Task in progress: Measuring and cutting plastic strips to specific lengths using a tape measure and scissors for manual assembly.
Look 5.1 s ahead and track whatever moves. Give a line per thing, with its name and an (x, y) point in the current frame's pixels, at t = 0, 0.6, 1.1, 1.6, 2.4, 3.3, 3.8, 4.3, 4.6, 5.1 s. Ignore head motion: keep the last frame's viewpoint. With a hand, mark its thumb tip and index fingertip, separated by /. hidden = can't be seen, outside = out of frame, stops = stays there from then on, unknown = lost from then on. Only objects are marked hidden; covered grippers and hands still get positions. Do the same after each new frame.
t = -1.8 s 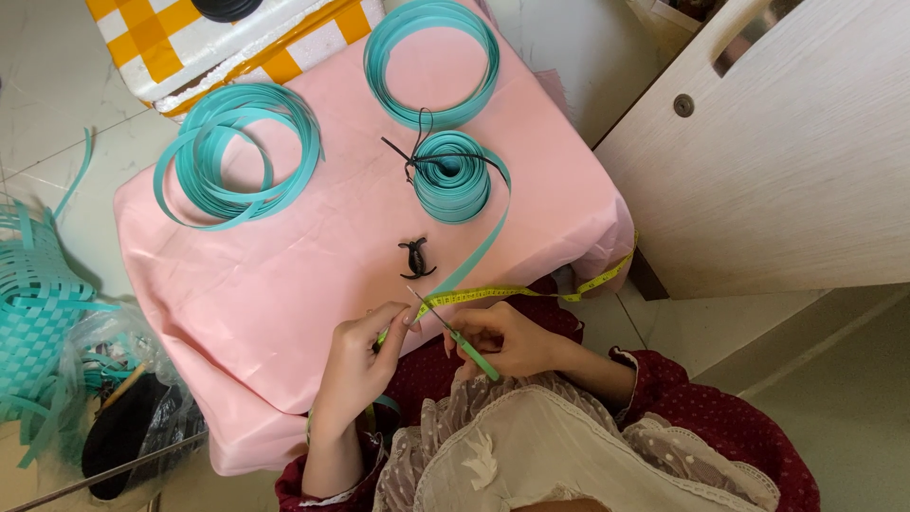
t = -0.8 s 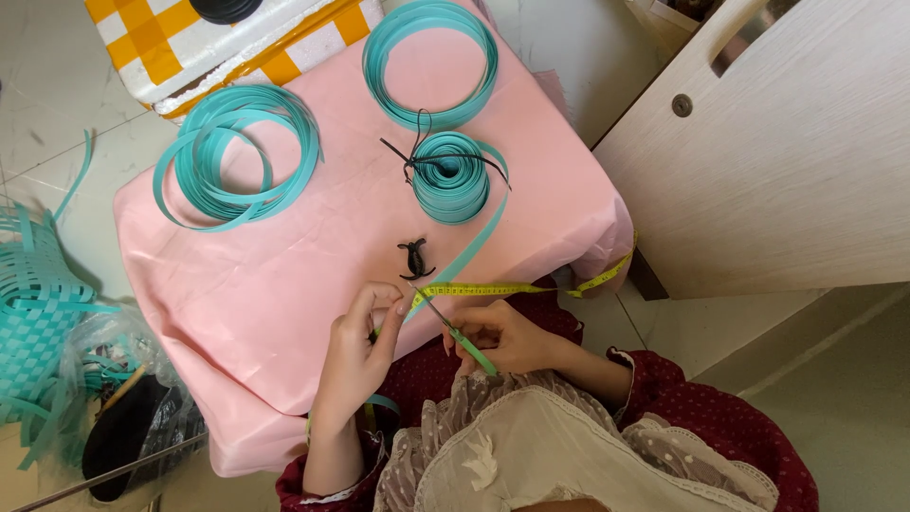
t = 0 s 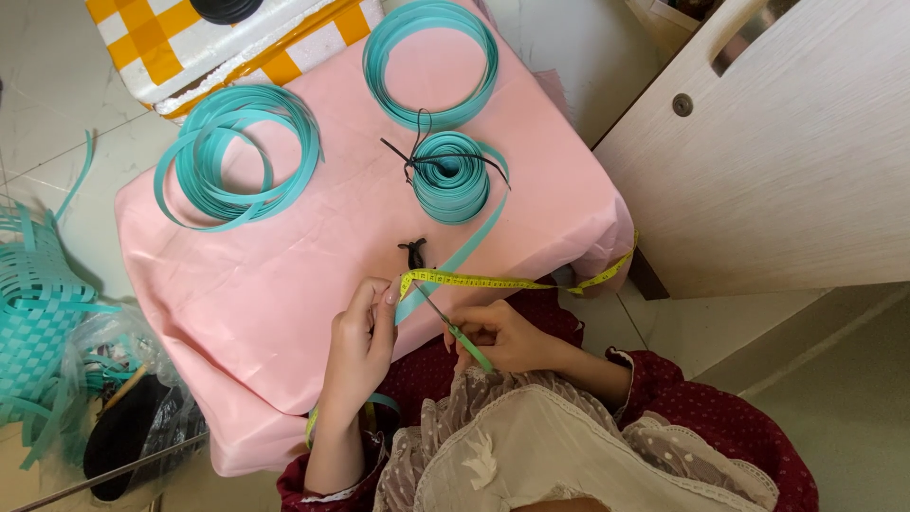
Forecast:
green-handled scissors: (455, 331) (454, 327) (455, 324) (457, 324) (568, 180) (543, 192) stops
yellow tape measure: (473, 282) (474, 279) (474, 280) (477, 283) (470, 297) (434, 352) (457, 332) stops
single teal plastic strip: (402, 313) (403, 309) (409, 308) (415, 310) (367, 400) (334, 458) (223, 247) (336, 116) (352, 145) (336, 105)
left hand: (392, 293)/(404, 308) (389, 291)/(401, 306) (398, 292)/(411, 305) (409, 290)/(420, 305) (388, 299)/(388, 289) (153, 416)/(139, 374) (212, 402)/(222, 375) (369, 202)/(363, 173) (222, 168)/(154, 169) (235, 185)/(209, 156)
right hand: (449, 363)/(432, 336) (451, 361)/(434, 335) (450, 359)/(443, 340) (448, 347)/(440, 341) (571, 212)/(574, 177) (450, 290)/(446, 278) (426, 291)/(412, 284) (467, 275)/(457, 267) (376, 259)/(367, 241) (332, 181)/(321, 170)

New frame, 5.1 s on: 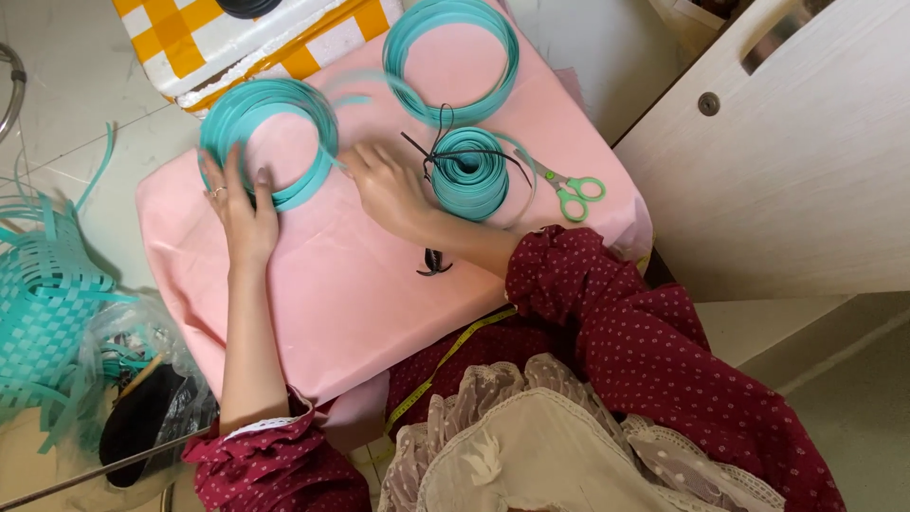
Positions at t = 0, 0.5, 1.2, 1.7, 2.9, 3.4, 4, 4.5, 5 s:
single teal plastic strip: (358, 97) (261, 22) (343, 22) (219, 51) (256, 93) hidden hidden hidden hidden
bundle of curled teal plastic strips: (269, 144) (266, 144) (266, 143) (270, 142) (272, 154) (275, 205) (280, 207) (285, 237) (262, 219)
left hand: (256, 176)/(231, 147) (232, 173)/(210, 149) (242, 192)/(259, 182) (244, 186)/(236, 165) (256, 210)/(240, 190) (199, 233)/(188, 207) (199, 219)/(183, 205) (223, 277)/(166, 300) (191, 304)/(167, 319)
right hand: (352, 174)/(341, 162) (278, 139)/(266, 140) (307, 114)/(292, 109) (310, 181)/(286, 186) (284, 199)/(298, 182) (292, 175)/(331, 169) (299, 150)/(352, 144) (336, 198)/(397, 173) (325, 159)/(367, 156)

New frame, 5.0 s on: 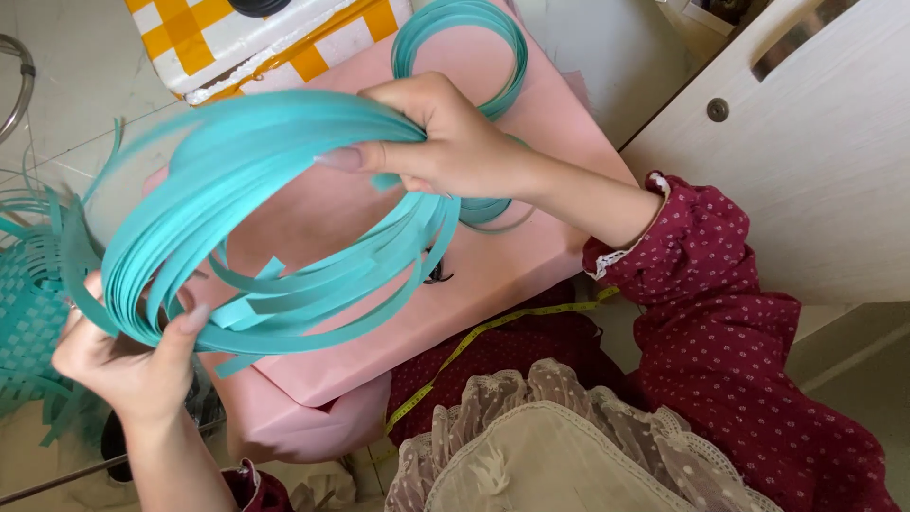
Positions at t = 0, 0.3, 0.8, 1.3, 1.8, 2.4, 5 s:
bundle of curled teal plastic strips: (282, 225) (264, 240) (259, 206) (270, 194) (272, 266) (298, 300) (284, 174)
left hand: (200, 302)/(176, 316) (151, 296)/(165, 332) (124, 269)/(147, 285) (139, 271)/(122, 261) (172, 222)/(177, 182) (178, 333)/(188, 333) (126, 189)/(131, 245)
right hand: (339, 162)/(381, 160) (347, 203)/(408, 186) (352, 105)/(374, 130) (331, 99)/(364, 128) (270, 243)/(300, 232) (373, 228)/(418, 226) unknown

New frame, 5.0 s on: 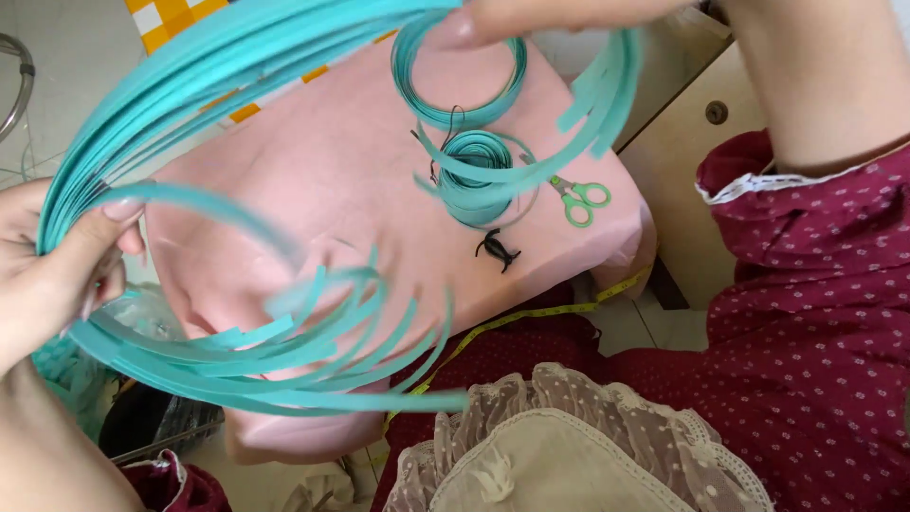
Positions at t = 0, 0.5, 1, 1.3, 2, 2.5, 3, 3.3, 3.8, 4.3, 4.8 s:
bundle of curled teal plastic strips: (284, 178) (304, 157) (327, 157) (334, 166) (364, 185) (368, 220) (363, 242) (380, 225) (377, 240) (375, 246) (383, 256)
left hand: (126, 193)/(130, 250) (179, 194)/(160, 248) (192, 197)/(171, 243) (218, 184)/(191, 237) (248, 164)/(255, 179) (310, 185)/(300, 175) (332, 188)/(336, 177) (312, 227)/(319, 212) (316, 223)/(295, 135) (312, 230)/(323, 219) (319, 230)/(314, 226)

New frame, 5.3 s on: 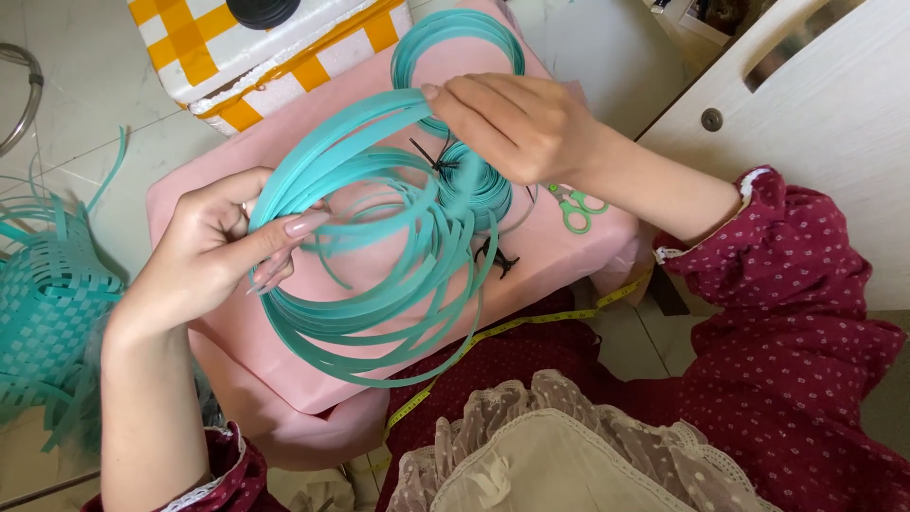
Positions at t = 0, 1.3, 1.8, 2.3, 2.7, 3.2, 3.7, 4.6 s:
bundle of curled teal plastic strips: (370, 235) (368, 260) (371, 267) (373, 258) (374, 281) (363, 261) (383, 265) (381, 284)
left hand: (305, 226)/(308, 232) (319, 248)/(334, 235) (328, 243)/(340, 240) (337, 251)/(346, 244) (346, 266)/(369, 224) (313, 260)/(327, 254) (355, 252)/(377, 238) (361, 270)/(364, 164)
right hand: (436, 98)/(436, 98) (357, 189)/(332, 143) (388, 202)/(377, 173) (372, 236)/(404, 196) (376, 234)/(365, 222) (565, 132)/(550, 119) (490, 243)/(485, 212) (410, 207)/(360, 235)

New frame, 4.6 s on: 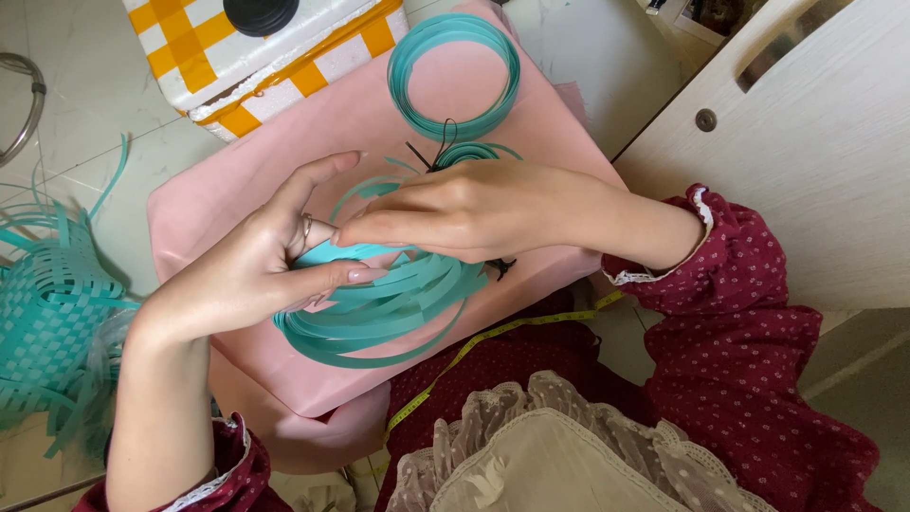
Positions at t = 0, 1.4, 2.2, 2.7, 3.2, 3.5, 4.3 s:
bundle of curled teal plastic strips: (377, 287) (375, 283) (379, 289) (380, 293) (340, 263) (346, 262) (340, 275)
left hand: (357, 274)/(359, 169) (344, 283)/(359, 178) (355, 283)/(369, 170) (345, 283)/(379, 177) (294, 269)/(297, 161) (288, 266)/(292, 155) (279, 286)/(315, 214)
right hand: (405, 211)/(356, 239) (385, 225)/(391, 215) (360, 261)/(347, 239) (358, 287)/(333, 264) (556, 165)/(567, 158) (531, 223)/(544, 204) (416, 214)/(413, 222)

